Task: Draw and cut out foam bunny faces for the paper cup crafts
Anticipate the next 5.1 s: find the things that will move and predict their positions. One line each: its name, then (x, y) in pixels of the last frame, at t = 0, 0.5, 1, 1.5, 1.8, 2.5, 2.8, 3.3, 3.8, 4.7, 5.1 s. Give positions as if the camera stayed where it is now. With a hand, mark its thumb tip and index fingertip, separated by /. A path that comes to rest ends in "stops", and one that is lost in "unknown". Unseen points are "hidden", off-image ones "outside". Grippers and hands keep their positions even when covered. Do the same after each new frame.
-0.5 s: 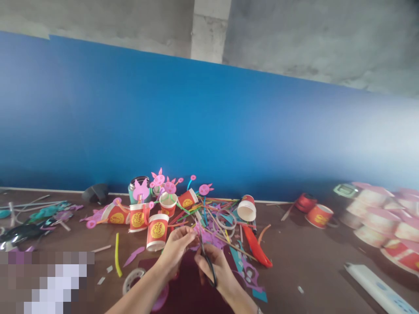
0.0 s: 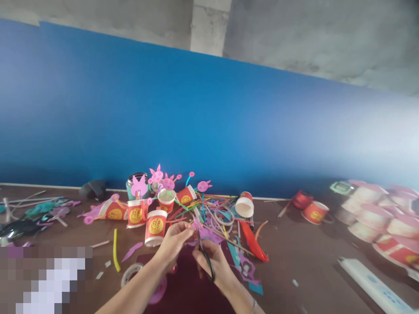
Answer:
black-handled scissors: (203, 252) (203, 250) (204, 250) (204, 251) (204, 252) (205, 251) (214, 239) (212, 238) (206, 245) (204, 248) (204, 249)
pink foam bunny ear: (194, 227) (194, 227) (195, 228) (194, 229) (195, 231) (191, 231) (202, 234) (203, 239) (194, 223) stops
left hand: (197, 229)/(192, 233) (198, 229)/(193, 234) (198, 232)/(193, 236) (197, 235)/(192, 237) (196, 236)/(191, 238) (193, 234)/(189, 234) (198, 236)/(193, 237) (203, 249)/(197, 252) (195, 225)/(190, 232) (199, 228)/(193, 235) (198, 228)/(192, 235)
right hand: (192, 251)/(195, 257) (193, 251)/(195, 255) (193, 253)/(195, 257) (194, 254)/(196, 259) (194, 254)/(196, 259) (197, 256)/(199, 257) (203, 239)/(207, 243) (207, 245)/(209, 252) (198, 247)/(198, 249) (193, 252)/(196, 253) (193, 251)/(196, 254)

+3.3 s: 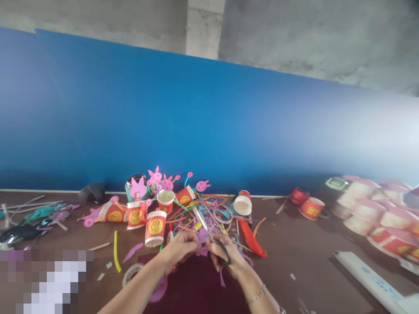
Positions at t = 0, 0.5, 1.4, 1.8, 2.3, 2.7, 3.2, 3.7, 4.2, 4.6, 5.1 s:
black-handled scissors: (211, 236) (206, 243) (203, 246) stops
pink foam bunny ear: (202, 237) (193, 222) (195, 223) (194, 223) (194, 224) (194, 224) (194, 227) (193, 228) (193, 222) stops
left hand: (203, 247)/(197, 250) (194, 224)/(190, 231) (198, 227)/(192, 234) (197, 227)/(191, 234) (198, 227)/(192, 234) (198, 230)/(192, 234) (198, 233)/(189, 238) (194, 230)/(187, 235) (194, 223)/(190, 229) stops
right hand: (206, 243)/(209, 250) (197, 245)/(198, 247) (192, 250)/(196, 251) (193, 249)/(196, 252) (193, 249)/(197, 251) (193, 249)/(197, 252) (194, 251)/(198, 254) (195, 250)/(199, 254) (195, 248)/(199, 251) (194, 254)/(198, 255) (195, 253)/(198, 255)

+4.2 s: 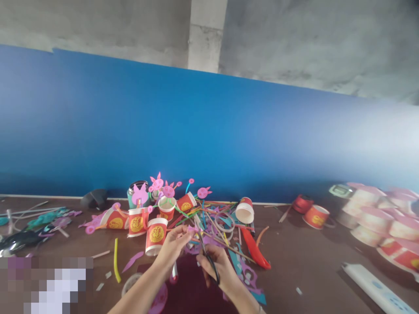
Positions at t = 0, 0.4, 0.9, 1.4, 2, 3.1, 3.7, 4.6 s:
black-handled scissors: (206, 253) (205, 256) (205, 256) (205, 259) (205, 258) (205, 258) (204, 260) (208, 265)
pink foam bunny ear: (194, 229) (191, 228) (192, 229) (191, 231) (192, 232) (193, 231) (192, 233) (186, 245)
left hand: (195, 231)/(191, 238) (194, 229)/(191, 238) (195, 231)/(193, 236) (196, 235)/(192, 240) (197, 235)/(193, 242) (197, 235)/(194, 241) (197, 240)/(193, 244) (182, 252)/(181, 251)
right hand: (196, 258)/(200, 260) (195, 264)/(199, 265) (197, 263)/(199, 265) (196, 266)/(199, 268) (195, 265)/(199, 267) (195, 262)/(198, 264) (195, 263)/(199, 267) (203, 270)/(208, 259)

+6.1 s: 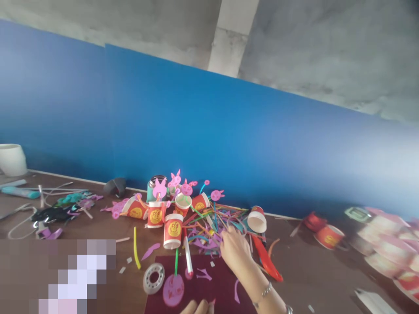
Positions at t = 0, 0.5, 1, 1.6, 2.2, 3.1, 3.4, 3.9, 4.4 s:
white marker with red end: (187, 256) (194, 231) (199, 229) (204, 233) (213, 288) (232, 282) (231, 285) (230, 283) (229, 282)
right hand: (223, 243)/(218, 241) (195, 238)/(191, 233) (199, 231)/(197, 239) (209, 245)/(199, 235) (213, 272)/(209, 266) (216, 275)/(226, 283) (215, 279)/(225, 287) (214, 279)/(225, 287) (212, 275)/(223, 287)

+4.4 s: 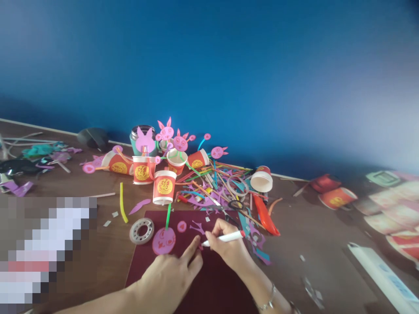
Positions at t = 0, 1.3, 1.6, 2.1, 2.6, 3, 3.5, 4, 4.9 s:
white marker with red end: (224, 238) (225, 238) (224, 238) (225, 239) (225, 239) (225, 239) (226, 239) (229, 234) (230, 231)
pink foam bunny ear: (201, 247) (201, 247) (201, 247) (201, 247) (201, 247) (201, 247) (201, 247) (201, 238) (197, 236)
left hand: (176, 270)/(200, 251) (179, 271)/(199, 251) (178, 271)/(199, 251) (180, 270)/(200, 251) (180, 271)/(200, 252) (179, 270)/(200, 252) (180, 271)/(200, 253) (183, 263)/(198, 253) (180, 269)/(184, 265)
right hand: (207, 232)/(217, 242) (209, 233)/(219, 242) (207, 231)/(217, 241) (207, 232)/(216, 241) (210, 234)/(219, 242) (209, 234)/(218, 241) (210, 234)/(220, 242) (214, 226)/(221, 235) (215, 223)/(222, 232)

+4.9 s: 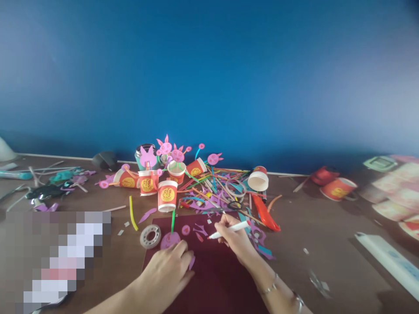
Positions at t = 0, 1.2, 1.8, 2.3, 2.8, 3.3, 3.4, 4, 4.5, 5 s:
white marker with red end: (230, 229) (228, 235) (223, 240) stops
pink foam bunny ear: (192, 262) (202, 248) stops
left hand: (187, 269)/(191, 266) (189, 246)/(200, 249) (192, 249)/(200, 247) (190, 248)/(200, 247) (188, 248)/(200, 247) stops
right hand: (215, 223)/(223, 231) (213, 230)/(222, 235) (210, 238)/(218, 243) stops

